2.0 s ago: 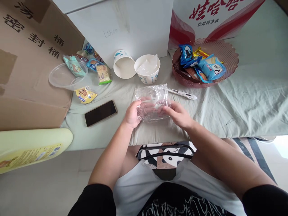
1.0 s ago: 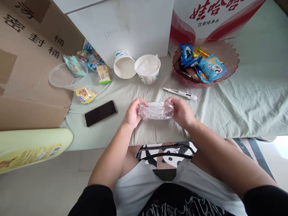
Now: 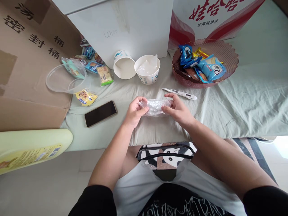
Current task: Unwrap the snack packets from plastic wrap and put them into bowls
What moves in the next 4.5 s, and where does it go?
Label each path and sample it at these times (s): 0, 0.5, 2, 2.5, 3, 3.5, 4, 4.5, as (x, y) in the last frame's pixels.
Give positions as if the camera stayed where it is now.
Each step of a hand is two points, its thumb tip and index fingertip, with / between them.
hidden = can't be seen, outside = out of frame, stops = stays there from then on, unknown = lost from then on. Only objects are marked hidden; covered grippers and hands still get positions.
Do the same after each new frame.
clear plastic wrap sheet: (155, 107) (154, 107) (157, 103) (156, 105) (158, 108) (158, 113) (156, 116) (157, 110)
left hand: (151, 108)/(145, 102) (150, 107)/(142, 97) (156, 106)/(155, 101) (156, 109)/(155, 105) (159, 109)/(152, 110) (157, 114)/(153, 115) (158, 110)/(155, 113) (150, 113)/(156, 105)
right hand: (161, 107)/(164, 97) (159, 109)/(163, 105) (157, 113)/(161, 114) (158, 113)/(156, 115) (156, 114)/(155, 104) (155, 116)/(154, 106) (162, 105)/(156, 108) (160, 105)/(159, 105)

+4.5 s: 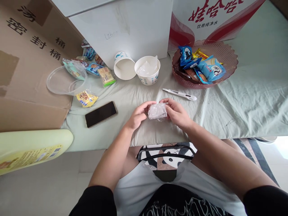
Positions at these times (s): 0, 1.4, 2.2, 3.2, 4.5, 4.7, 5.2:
clear plastic wrap sheet: (157, 111) (155, 113) (155, 115) (156, 115) (151, 69) (148, 67) (148, 67)
left hand: (150, 114)/(156, 105) (145, 106)/(156, 110) (157, 112)/(156, 108) (152, 110)/(152, 112) (148, 60)/(148, 56) (115, 47)/(117, 47) (118, 86)/(113, 77)
right hand: (160, 106)/(159, 106) (155, 113)/(162, 115) (156, 111)/(157, 117) (159, 111)/(162, 115) (170, 97)/(168, 98) (168, 100)/(167, 100) (162, 104)/(160, 104)

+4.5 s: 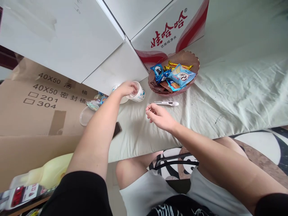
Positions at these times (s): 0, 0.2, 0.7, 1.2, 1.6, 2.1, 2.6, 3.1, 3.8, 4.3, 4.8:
green-edged cracker packets: (111, 106) (111, 106) (112, 104) (105, 108) (127, 115) (133, 113) (133, 114) (136, 113) (133, 115) (139, 119) (146, 119)
clear plastic wrap sheet: hidden hidden hidden (105, 107) (129, 111) (136, 115) (136, 115) (139, 113) (133, 112) (136, 116) (138, 117)
white utility knife: (166, 103) (166, 103) (166, 103) (166, 103) (156, 103) (155, 103) (145, 112) (146, 114) (155, 107) (155, 104) (155, 104)
left hand: (131, 86)/(132, 83) (107, 88)/(109, 87) (121, 108)/(116, 103) (108, 112)/(104, 109) (121, 123)/(129, 117) (132, 120)/(132, 115) (132, 117)/(126, 110) (138, 117)/(130, 109) (131, 116)/(125, 112) (127, 116)/(129, 115) (129, 119)/(124, 116)
right hand: (146, 113)/(146, 113) (146, 115)/(146, 115) (146, 118)/(145, 118) (151, 115)/(150, 116) (162, 109)/(158, 105) (159, 107)/(157, 103) (150, 114)/(147, 112) (150, 115)/(145, 113) (162, 109)/(157, 106) (155, 115)/(151, 109) (157, 113)/(154, 114)

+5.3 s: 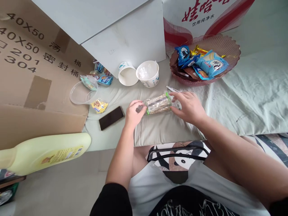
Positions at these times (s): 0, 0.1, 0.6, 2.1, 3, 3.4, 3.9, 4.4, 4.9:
green-edged cracker packets: (158, 104) (158, 105) (158, 107) (159, 108) (191, 81) (214, 62) stops
clear plastic wrap sheet: (151, 105) (149, 108) (153, 127) (153, 122) (163, 118) (161, 122) (161, 119) (163, 111) (158, 110)
left hand: (144, 107)/(143, 105) (142, 107)/(142, 108) (152, 131)/(151, 132) (145, 98)/(146, 104) (144, 99)/(142, 104) (146, 101)/(144, 105) (147, 117)/(148, 113) (153, 120)/(157, 120) (145, 113)/(145, 112)
right hand: (172, 105)/(169, 97) (172, 103)/(169, 102) (170, 116)/(169, 117) (158, 116)/(156, 100) unknown

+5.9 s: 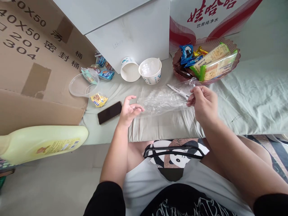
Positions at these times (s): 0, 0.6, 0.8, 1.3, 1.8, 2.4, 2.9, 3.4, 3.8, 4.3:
clear plastic wrap sheet: (164, 102) (163, 103) (160, 103) (157, 106) (163, 112) (159, 113) (162, 103) (162, 104) (167, 109) (164, 104)
left hand: (141, 107)/(135, 100) (137, 103)/(132, 98) (136, 105)/(133, 98) (135, 102)/(136, 97) (152, 110)/(152, 103) (152, 106)/(141, 93) (154, 108)/(156, 100) (151, 106)/(151, 105) (150, 102)/(151, 106) (157, 106)/(156, 105)
right hand: (192, 85)/(190, 94) (183, 98)/(186, 88) (185, 98)/(187, 87) (168, 118)/(163, 110) (176, 105)/(175, 102) (169, 111)/(169, 102) (163, 107)/(165, 109) (171, 101)/(171, 105) (181, 92)/(176, 90) (172, 98)/(173, 90)

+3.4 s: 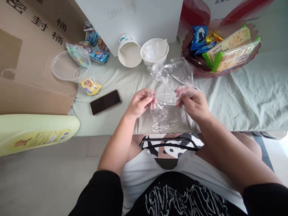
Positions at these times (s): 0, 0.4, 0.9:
clear plastic wrap sheet: (167, 95) (171, 101) (168, 95)
left hand: (155, 97)/(154, 96) (153, 92)/(153, 97) (161, 97)/(159, 96)
right hand: (177, 93)/(176, 97) (189, 83)/(183, 81) (179, 89)/(180, 80)

